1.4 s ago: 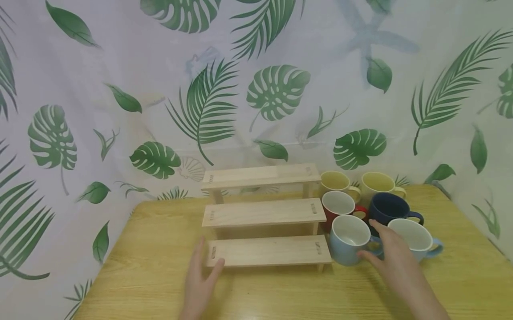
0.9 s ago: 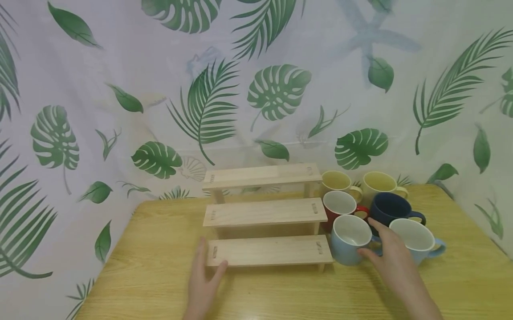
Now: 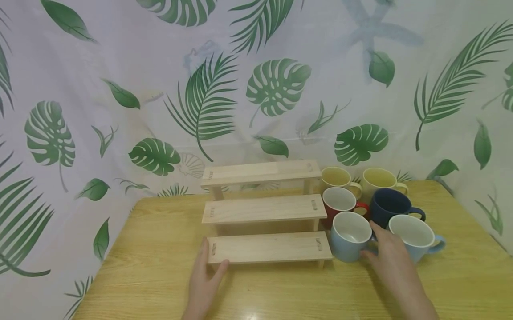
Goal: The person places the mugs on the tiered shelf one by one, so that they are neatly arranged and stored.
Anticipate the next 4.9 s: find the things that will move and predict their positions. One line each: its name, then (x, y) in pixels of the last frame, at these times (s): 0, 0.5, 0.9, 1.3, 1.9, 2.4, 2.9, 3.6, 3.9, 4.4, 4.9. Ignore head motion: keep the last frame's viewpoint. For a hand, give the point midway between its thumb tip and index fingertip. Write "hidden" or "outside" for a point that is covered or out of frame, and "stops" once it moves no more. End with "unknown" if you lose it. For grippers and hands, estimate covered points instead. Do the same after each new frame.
light blue mug: (350, 236) (351, 237) (351, 237) (350, 238) (350, 238) (350, 238) (353, 240) (337, 230) (314, 224) (280, 204) (258, 185)
right hand: (364, 232) (363, 239) (361, 239) (358, 240) (359, 245) (361, 246) (371, 249) (356, 235) (336, 228) (305, 208) (285, 188)

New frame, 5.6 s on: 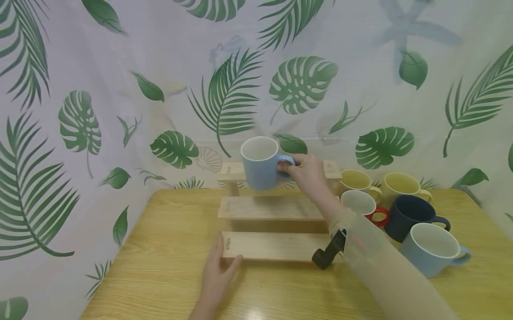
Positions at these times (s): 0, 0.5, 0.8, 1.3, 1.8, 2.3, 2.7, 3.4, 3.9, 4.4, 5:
light blue mug: (261, 164) (254, 157) (250, 154) (244, 153) stops
right hand: (285, 167) (278, 160) (273, 157) (268, 156) (269, 153) (291, 167) (312, 187) (344, 204) (371, 218) (410, 230) (438, 241)

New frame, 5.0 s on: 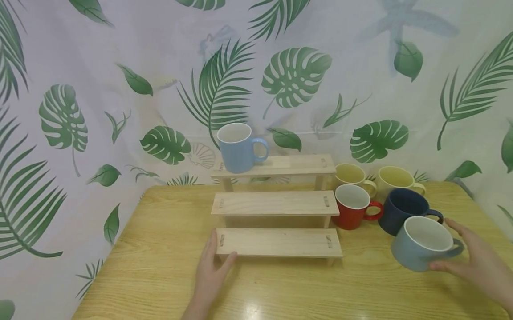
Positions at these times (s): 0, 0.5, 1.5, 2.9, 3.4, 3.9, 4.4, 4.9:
light blue mug: (422, 244) (422, 243) (420, 248) (395, 247) (385, 236) (379, 207) (345, 178) (316, 155)
right hand: (431, 233) (427, 237) (427, 252) (412, 258) (403, 249) (396, 224) (366, 194) (334, 164)

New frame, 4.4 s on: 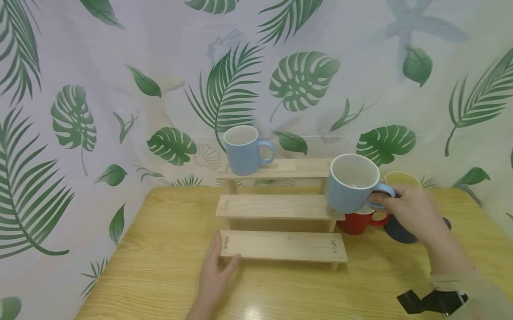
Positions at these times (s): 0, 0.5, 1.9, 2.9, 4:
light blue mug: (353, 183) (322, 159) (305, 149) stops
right hand: (372, 199) (341, 169) (323, 156) (364, 198) (365, 206)

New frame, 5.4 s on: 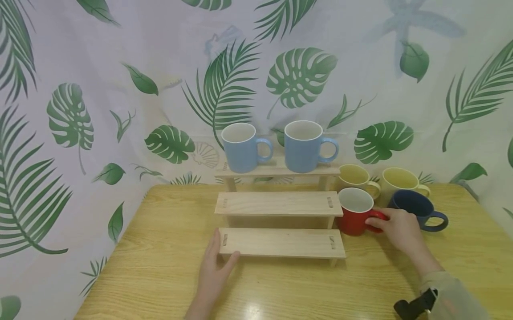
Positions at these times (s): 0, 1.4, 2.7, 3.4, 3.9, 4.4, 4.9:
red mug: (354, 212) (376, 206) (339, 192) (319, 192) (299, 192) (272, 191) (252, 190)
right hand: (367, 214) (392, 202) (360, 185) (341, 187) (323, 189) (297, 188) (277, 188)

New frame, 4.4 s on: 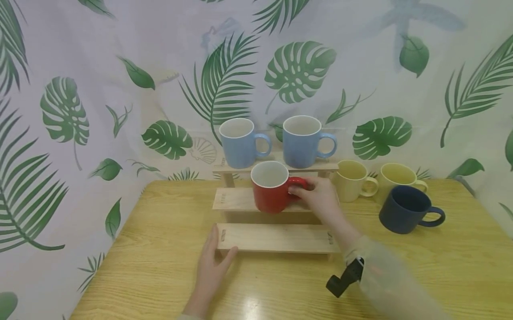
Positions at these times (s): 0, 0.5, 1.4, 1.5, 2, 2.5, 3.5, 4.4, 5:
red mug: (270, 187) (250, 186) (240, 186) stops
right hand: (295, 184) (276, 183) (269, 186) (273, 186) (307, 194) (345, 194) (415, 196) (410, 215) (405, 221)

